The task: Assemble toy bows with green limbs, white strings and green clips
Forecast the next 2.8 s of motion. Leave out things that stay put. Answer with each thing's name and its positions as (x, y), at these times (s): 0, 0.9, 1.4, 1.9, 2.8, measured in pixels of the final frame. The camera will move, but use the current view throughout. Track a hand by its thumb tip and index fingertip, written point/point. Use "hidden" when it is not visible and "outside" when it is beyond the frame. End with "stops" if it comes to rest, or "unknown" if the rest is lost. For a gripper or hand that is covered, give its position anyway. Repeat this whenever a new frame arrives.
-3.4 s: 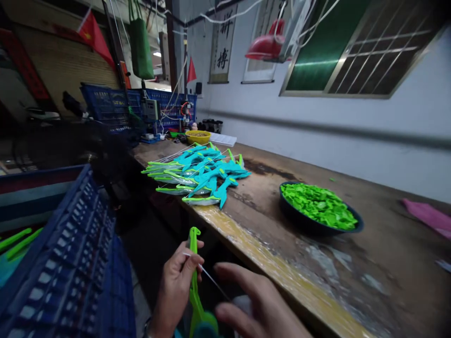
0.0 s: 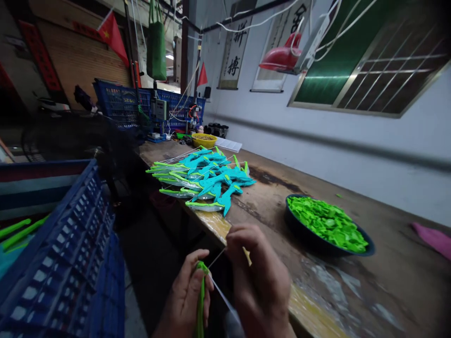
teal toy bow with green limbs: (202, 315) (209, 327) (208, 332) (208, 334) outside
white bow string: (218, 286) (221, 284) (222, 297) (221, 285) (219, 289)
left hand: (203, 267)/(210, 259) (217, 279)/(219, 296) (222, 276)/(219, 296) (219, 279)/(219, 298) (218, 284)/(215, 294)
right hand: (232, 243)/(225, 252) (216, 286)/(228, 292) (232, 287)/(223, 291) (228, 287)/(227, 293) (230, 290)/(219, 290)

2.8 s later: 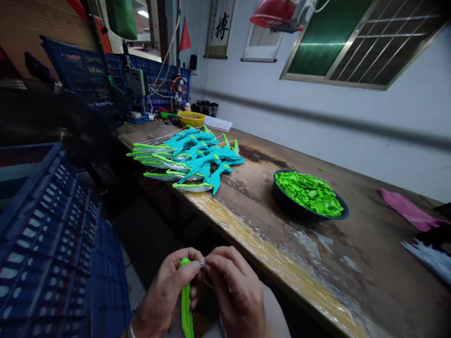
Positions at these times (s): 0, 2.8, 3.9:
teal toy bow with green limbs: (187, 315) (224, 164) (258, 186)
white bow string: (204, 266) (223, 139) (254, 154)
left hand: (202, 261)/(201, 270) (175, 139)/(175, 149) (192, 177)/(200, 179)
right hand: (214, 266)/(202, 267) (228, 189)/(224, 192) (204, 178)/(194, 186)

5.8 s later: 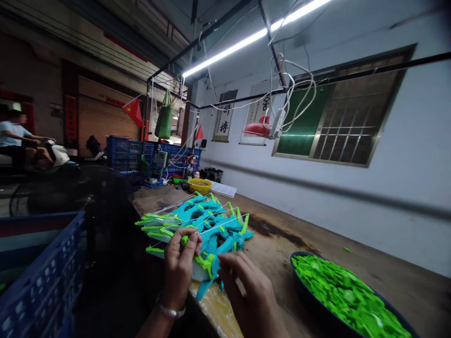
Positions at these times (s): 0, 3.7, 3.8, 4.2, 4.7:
teal toy bow with green limbs: (224, 248) (243, 271) stops
teal toy bow with green limbs: hidden (227, 247) (272, 284) outside outside
left hand: (195, 233)/(197, 236) (261, 192)/(256, 201) (283, 216)/(282, 229) (345, 324)/(327, 316) outside

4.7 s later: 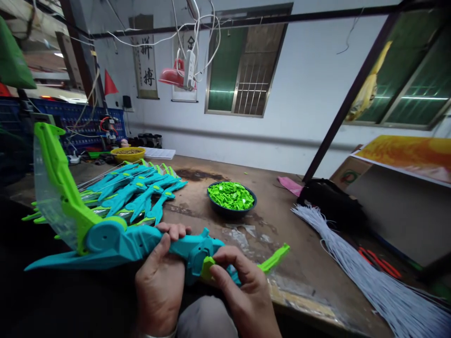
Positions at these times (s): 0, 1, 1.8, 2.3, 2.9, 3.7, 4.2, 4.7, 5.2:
teal toy bow with green limbs: (197, 255) (196, 260) (187, 271) (203, 276) (203, 289) (189, 263) (191, 263) (194, 282) (192, 290)
green plastic clip: (209, 269) (201, 273) (194, 281) (200, 286) (200, 298) hidden hidden hidden hidden
green plastic clip: hidden hidden hidden hidden hidden hidden (229, 202) (193, 281) (191, 289)
left hand: (168, 233)/(167, 231) (159, 242)/(160, 241) (162, 237)/(165, 238) (201, 289)/(203, 274) (201, 307)/(195, 270) (186, 252)/(189, 248) (189, 250)/(192, 248) (195, 286)/(195, 269) (195, 292)/(195, 268)
right hand: (212, 266)/(211, 266) (211, 268)/(207, 267) (195, 277)/(195, 240) (202, 281)/(208, 246) (204, 292)/(207, 279) (236, 199)/(239, 196) (226, 201)/(227, 202) (197, 280)/(196, 278) (200, 290)/(190, 295)

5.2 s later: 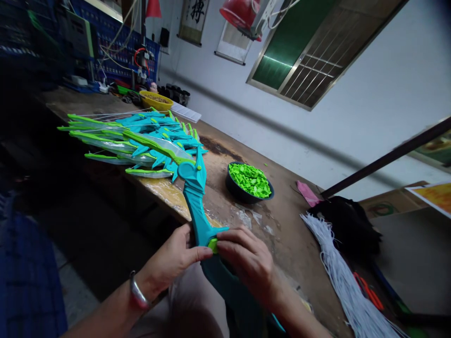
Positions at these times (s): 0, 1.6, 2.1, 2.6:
teal toy bow with green limbs: (213, 246) (229, 252) (193, 253) (158, 288)
green plastic clip: hidden hidden (195, 253) (154, 297)
right hand: (223, 249)/(214, 251) (231, 272)/(237, 254) (340, 280)/(342, 289) unknown

